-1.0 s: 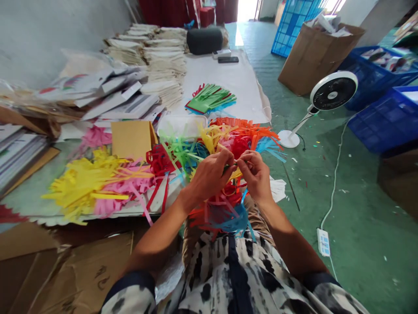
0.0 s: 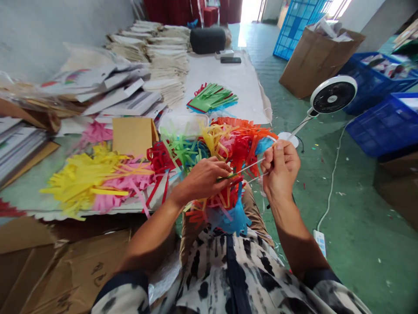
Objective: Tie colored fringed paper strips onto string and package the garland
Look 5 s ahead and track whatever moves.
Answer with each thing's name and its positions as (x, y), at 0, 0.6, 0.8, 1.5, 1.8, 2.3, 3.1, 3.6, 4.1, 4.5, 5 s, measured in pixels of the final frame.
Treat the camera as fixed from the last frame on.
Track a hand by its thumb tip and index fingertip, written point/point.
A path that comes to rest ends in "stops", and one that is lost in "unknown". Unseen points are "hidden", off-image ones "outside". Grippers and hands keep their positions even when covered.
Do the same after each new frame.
paper tassel garland on white string: (221, 206) (211, 209) (209, 202) (227, 185) (225, 182) (223, 181) (219, 188) (219, 186) (220, 185) (225, 193) (221, 201)
green paper tassel: (229, 178) (233, 184) (233, 177) (239, 167) (234, 163) (231, 161) (231, 166) (230, 164) (230, 164) (246, 173) (240, 181)
orange paper tassel: (260, 133) (260, 133) (260, 133) (260, 133) (257, 128) (256, 128) (230, 114) (233, 94) (234, 92) (244, 154) (242, 161)
left hand: (238, 183)/(235, 184) (227, 194)/(221, 194) (237, 188)/(230, 178) (248, 140)/(255, 144) (249, 131)/(256, 135) (255, 126)/(258, 127) (230, 80)/(223, 79) (249, 30)/(244, 40) (241, 32)/(248, 38) (263, 156)/(261, 155) (256, 168)/(257, 166)
right hand: (276, 140)/(274, 150) (306, 155)/(302, 163) (287, 163)/(283, 171) (278, 169)/(272, 176) (270, 171)/(266, 176) (269, 172)/(263, 177) (260, 174)/(255, 179) (259, 175)/(255, 179) (259, 175)/(255, 179) (274, 165)/(267, 170) (254, 160)/(253, 160)

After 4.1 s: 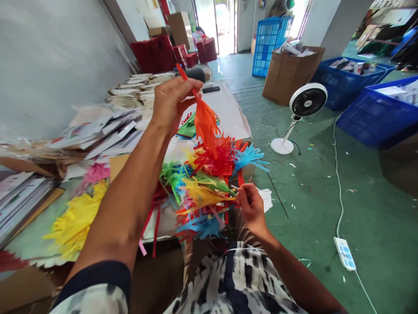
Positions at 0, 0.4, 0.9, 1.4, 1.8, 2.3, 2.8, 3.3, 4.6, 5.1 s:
paper tassel garland on white string: (204, 205) (208, 212) (205, 221) (206, 221) (206, 220) (209, 219) (209, 220) (210, 221) (212, 212) (209, 213)
green paper tassel: (212, 182) (226, 189) (222, 197) (221, 196) (223, 196) (223, 196) (224, 197) (226, 198) (226, 189) (218, 192)
orange paper tassel: (205, 120) (226, 170) (225, 178) (225, 174) (223, 173) (225, 178) (229, 176) (231, 181) hidden hidden
blue paper tassel: (250, 158) (250, 158) (250, 158) (250, 158) (250, 158) (250, 158) (250, 158) (250, 158) (251, 154) (232, 150)
left hand: (192, 84)/(198, 87) (235, 172)/(236, 170) (230, 183)/(234, 181) (227, 176)/(226, 179) (225, 174)/(222, 176) (228, 177)/(226, 177) (229, 175)/(228, 175) (228, 174)/(229, 175) (240, 174)/(237, 177) (231, 144)/(234, 142)
right hand: (239, 189)/(238, 193) (248, 178)/(246, 183) (229, 176)/(231, 175) (230, 174)/(229, 177) (230, 178)/(229, 184) (231, 176)/(231, 182) (229, 178)/(229, 183) (229, 178)/(232, 174) (250, 177)/(249, 186) (248, 177)/(247, 183)

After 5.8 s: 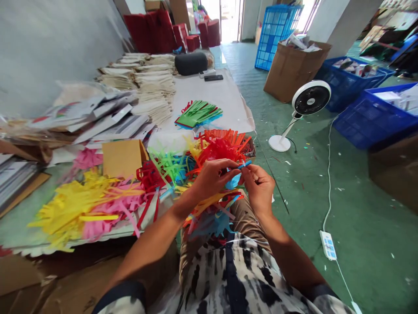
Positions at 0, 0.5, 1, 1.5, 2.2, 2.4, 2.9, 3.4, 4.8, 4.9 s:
paper tassel garland on white string: (212, 212) (214, 217) (215, 219) (216, 219) (214, 216) (214, 216) (214, 216) (216, 221) (214, 208) (213, 206)
blue paper tassel: (234, 177) (233, 177) (234, 179) (235, 176) (230, 177) (230, 178) (231, 182) (233, 188) (210, 179) (205, 173)
left hand: (241, 172)/(240, 172) (237, 170)/(238, 172) (231, 170)/(231, 167) (234, 170)/(236, 169) (234, 164)/(232, 156) (236, 165)/(233, 156) (238, 167)/(237, 159) (237, 163)/(235, 167) (204, 181)/(200, 181) (210, 152)/(206, 153)
right hand: (243, 168)/(241, 170) (240, 168)/(241, 173) (238, 171)/(239, 176) (239, 171)/(239, 176) (236, 171)/(237, 179) (237, 171)/(237, 179) (238, 172)/(239, 181) (243, 176)/(241, 173) (263, 164)/(261, 171) (261, 165)/(259, 171)

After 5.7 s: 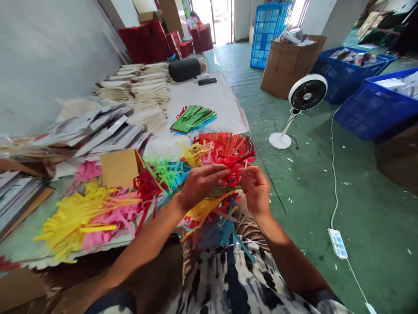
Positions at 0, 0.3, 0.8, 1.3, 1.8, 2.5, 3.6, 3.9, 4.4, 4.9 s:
paper tassel garland on white string: (212, 215) (209, 218) (206, 219) (204, 221) (205, 221) (205, 219) (207, 218) (207, 219) (206, 217) (212, 224)
red paper tassel: (230, 170) (218, 180) (211, 188) (209, 191) (213, 190) (211, 180) (223, 173) (220, 179) (217, 181) (205, 185)
left hand: (222, 176)/(232, 174) (215, 168)/(226, 168) (226, 164)/(223, 165) (227, 171)/(226, 172) (227, 175)/(227, 173) (223, 160)/(224, 169) (229, 175)/(226, 180) (231, 180)/(226, 183) (219, 182)/(212, 183) (205, 177)/(202, 188)
right hand: (241, 170)/(242, 174) (227, 178)/(227, 180) (220, 187)/(219, 188) (224, 186)/(224, 188) (222, 187)/(223, 189) (229, 176)/(230, 177) (230, 176)/(232, 172) (229, 174)/(232, 178) (257, 163)/(254, 170) (226, 175)/(229, 183)

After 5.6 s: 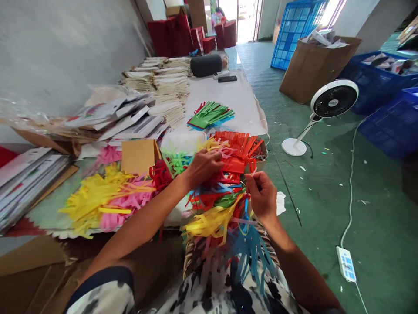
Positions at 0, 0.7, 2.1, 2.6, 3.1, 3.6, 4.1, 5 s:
pink paper tassel: (225, 154) (241, 161) (242, 170) (240, 171) (239, 175) (240, 171) (235, 171) (246, 169)
left hand: (219, 168)/(220, 170) (247, 164)/(244, 165) (248, 177)/(245, 176) (247, 175)/(248, 173) (244, 173)/(240, 179) (241, 169)/(240, 171) (238, 162)/(239, 162) (247, 171)/(242, 170)
right hand: (247, 174)/(248, 183) (257, 169)/(253, 163) (248, 172)/(247, 171) (247, 172)/(247, 172) (246, 174)/(245, 177) (246, 174)/(249, 172) (242, 175)/(245, 179) (251, 170)/(253, 173)

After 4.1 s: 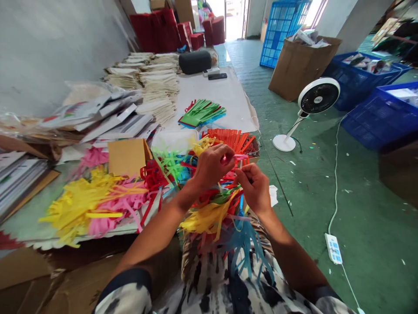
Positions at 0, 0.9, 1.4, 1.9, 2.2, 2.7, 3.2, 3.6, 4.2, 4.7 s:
paper tassel garland on white string: (222, 222) (222, 223) (224, 219) (221, 217) (220, 217) (221, 212) (222, 209) (225, 217) stops
red paper tassel: hidden hidden hidden (208, 196) (207, 195) (209, 176) (221, 176) hidden hidden hidden
pink paper tassel: (229, 166) (240, 164) (224, 173) (208, 182) (209, 175) (208, 158) (208, 149) (215, 155) stops
yellow paper tassel: (202, 146) (202, 146) (202, 146) (202, 146) (202, 146) (191, 128) (235, 154) (238, 169) (234, 174) (234, 174)
left hand: (232, 158)/(232, 159) (241, 167)/(235, 166) (233, 172)/(226, 170) (198, 170)/(190, 184) (205, 160)/(211, 162) (185, 122)/(187, 117) (230, 153)/(228, 155) (235, 167)/(237, 162) (244, 170)/(242, 171) (243, 170)/(242, 169)
right hand: (235, 170)/(238, 175) (244, 165)/(246, 168) (269, 158)/(268, 164) (264, 158)/(266, 163) (258, 159)/(260, 163) (258, 160)/(258, 164) (257, 158)/(253, 160) (254, 162)/(251, 166) (245, 165)/(242, 169) (243, 167)/(242, 168)

